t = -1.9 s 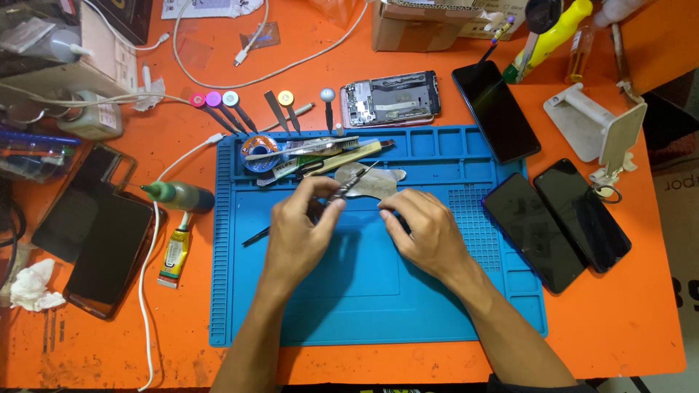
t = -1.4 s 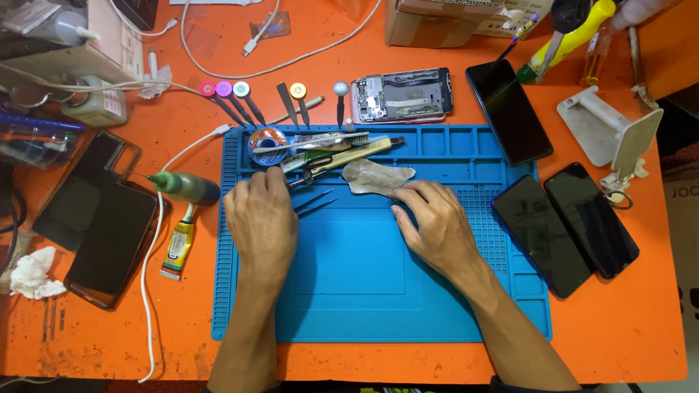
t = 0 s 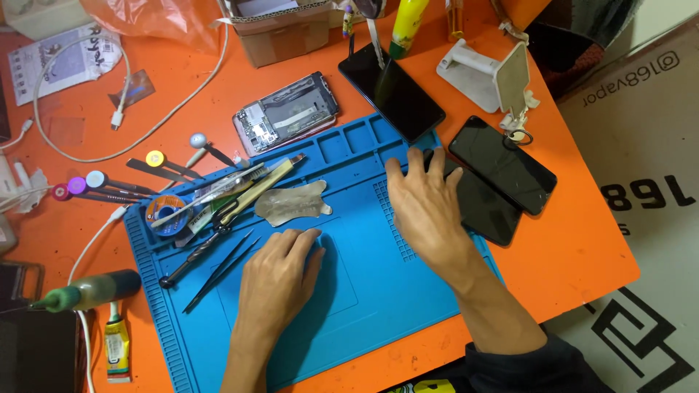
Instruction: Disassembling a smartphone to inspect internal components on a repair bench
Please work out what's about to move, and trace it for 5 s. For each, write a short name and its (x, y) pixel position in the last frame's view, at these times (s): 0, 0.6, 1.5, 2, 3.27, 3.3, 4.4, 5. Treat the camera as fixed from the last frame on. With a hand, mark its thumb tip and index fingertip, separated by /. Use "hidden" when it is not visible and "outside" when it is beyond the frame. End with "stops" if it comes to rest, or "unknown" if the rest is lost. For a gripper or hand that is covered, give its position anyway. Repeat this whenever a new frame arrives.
purple Redmi smartphone: (470, 200) (363, 214) (274, 244) (293, 226) (329, 217) (329, 217) (351, 215) (345, 219)
left hand: (322, 252)/(317, 235) (327, 261)/(325, 234) (222, 238)/(281, 228) (288, 232)/(298, 221) (308, 251)/(297, 212) (309, 251)/(298, 212) (276, 228)/(274, 214) (275, 214)/(269, 211)
right hand: (406, 206)/(396, 165) (384, 216)/(361, 226) (306, 250)/(289, 233) (322, 214)/(307, 219) (356, 186)/(313, 195) (356, 187)/(314, 195) (367, 169)/(322, 190) (354, 178)/(318, 189)

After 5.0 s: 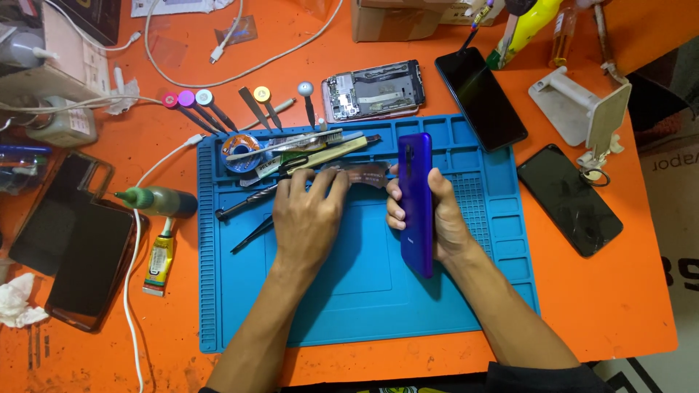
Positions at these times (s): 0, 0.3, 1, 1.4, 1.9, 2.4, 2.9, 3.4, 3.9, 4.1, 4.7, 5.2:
purple Redmi smartphone: (416, 203) (412, 211) (384, 234) (373, 236) (367, 236) stops
thin metal pry sheet: (363, 175) (346, 162) (331, 180) (331, 181) (327, 181) (327, 183) (331, 190) (351, 199) (319, 175) (319, 175) (329, 177) (295, 171)
left hand: (348, 180)/(343, 175) (326, 175)/(327, 179) (354, 195)/(350, 191) (355, 196)/(353, 202) (351, 192)/(344, 192) (353, 195)/(344, 196) (352, 198)/(341, 203) (360, 194)/(355, 214) (353, 182)/(340, 193) (350, 182)/(340, 188) (355, 188)/(344, 189) (317, 180)/(310, 181)
right hand: (435, 166)/(389, 169) (438, 179)/(400, 168) (399, 185)/(385, 162) (390, 188)/(384, 168) (382, 199)/(384, 168) (379, 199)/(383, 170) (378, 199)/(385, 171) (375, 198)/(389, 173) (373, 200)/(389, 172) (375, 199)/(389, 173) (374, 197)/(387, 173) (380, 199)/(392, 173)

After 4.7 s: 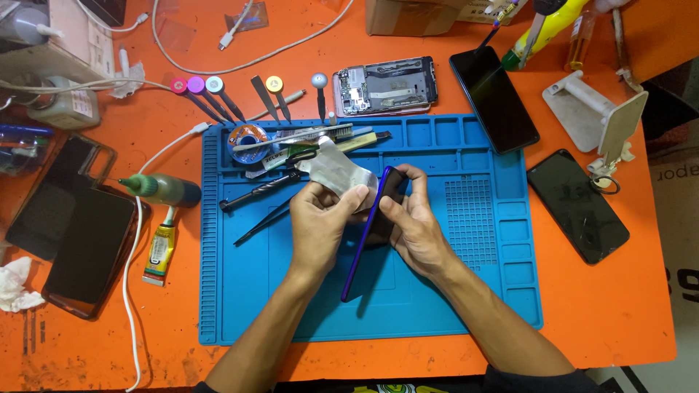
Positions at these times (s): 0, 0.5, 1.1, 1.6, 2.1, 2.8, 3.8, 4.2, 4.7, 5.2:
purple Redmi smartphone: (372, 231) (374, 230) (394, 232) (398, 231) (399, 235) (397, 236) (400, 235) (399, 237) (401, 236) (405, 235)
thin metal pry sheet: (337, 172) (301, 165) (333, 181) stops
left hand: (363, 185)/(352, 186) (326, 175)/(318, 176) (355, 196)/(360, 186) (367, 203)/(373, 203) (361, 204)/(368, 207) (363, 215)/(366, 219) (357, 207)/(363, 213) (360, 203)/(361, 213) (357, 200)/(361, 207) (366, 204)/(371, 188)
right hand: (383, 195)/(396, 171) (388, 197)/(401, 172) (385, 198)/(402, 161) (390, 193)/(404, 157) (388, 197)/(398, 160) (384, 202)/(394, 168) (391, 195)/(399, 161) (388, 196)/(396, 162) (392, 195)/(400, 161) (396, 195)/(402, 161)

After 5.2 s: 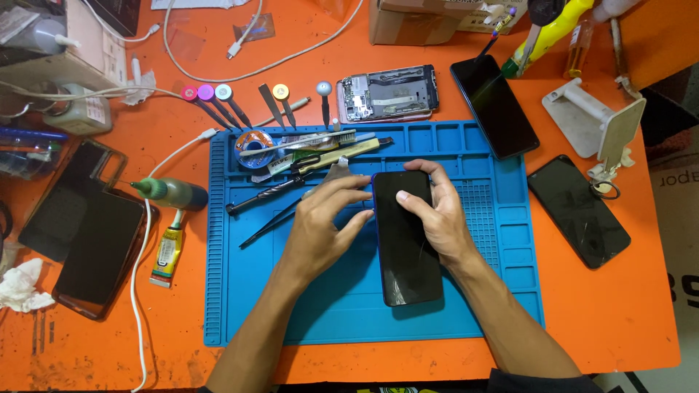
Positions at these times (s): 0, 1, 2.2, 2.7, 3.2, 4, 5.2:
purple Redmi smartphone: (407, 238) (408, 241) (412, 240) (413, 241) (404, 287) (407, 304) (420, 239)
SIM card tray: hidden (362, 203) (364, 202) (354, 185) (353, 179) (406, 161) (408, 155)
left hand: (369, 207)/(373, 192) (365, 217)/(367, 205) (359, 208)/(361, 197) (347, 194)/(346, 179) (345, 188)/(342, 172) (401, 169)/(400, 156) (381, 248)/(409, 237)
right hand: (398, 199)/(404, 166) (398, 203)/(402, 169) (403, 195)/(408, 166) (403, 197)/(408, 168) (372, 252)/(354, 232) (365, 275)/(345, 264) (426, 191)/(425, 164)

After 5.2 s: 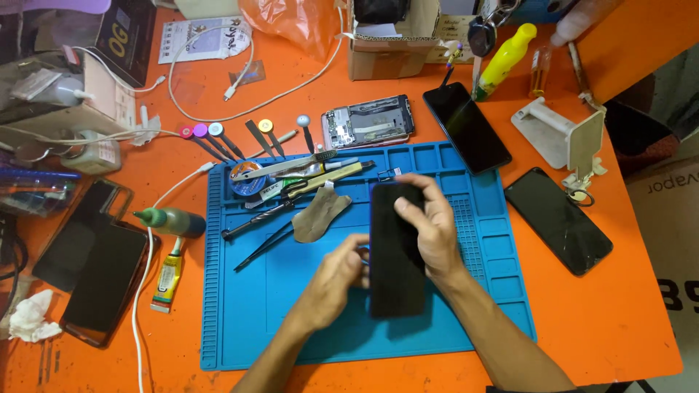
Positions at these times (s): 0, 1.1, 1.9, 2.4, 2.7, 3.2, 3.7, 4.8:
purple Redmi smartphone: (398, 250) (326, 231) stops
left hand: (354, 256)/(386, 249) (333, 227)/(298, 192) (333, 224)/(307, 190) stops
right hand: (399, 204)/(398, 181) (353, 261)/(345, 228) (371, 247)/(352, 226) (366, 243)/(349, 230) (366, 239)/(349, 230) (368, 239)/(354, 235) stops

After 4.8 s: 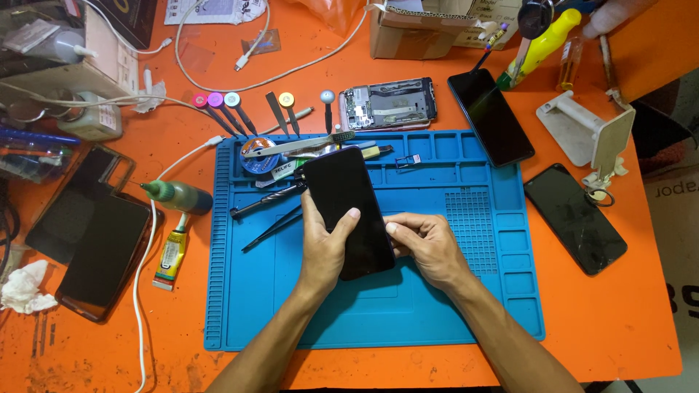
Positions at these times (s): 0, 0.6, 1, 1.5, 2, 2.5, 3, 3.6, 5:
purple Redmi smartphone: (347, 213) (350, 216) (350, 218) (346, 214) (346, 217) (349, 220) (359, 232) (366, 243) (357, 262)
left hand: (357, 212)/(324, 173) (359, 214)/(327, 172) (356, 215)/(326, 177) (354, 216)/(328, 184) (354, 218)/(318, 177) (358, 219)/(332, 177) (371, 231)/(350, 194) (378, 246)/(363, 203) (378, 248)/(362, 224)
right hand: (388, 225)/(375, 220) (385, 229)/(375, 226) (387, 228)/(376, 228) (380, 230)/(370, 214) (382, 233)/(372, 216) (387, 231)/(378, 223) (392, 217)/(389, 244) (400, 206)/(392, 251) (405, 210)/(393, 252)

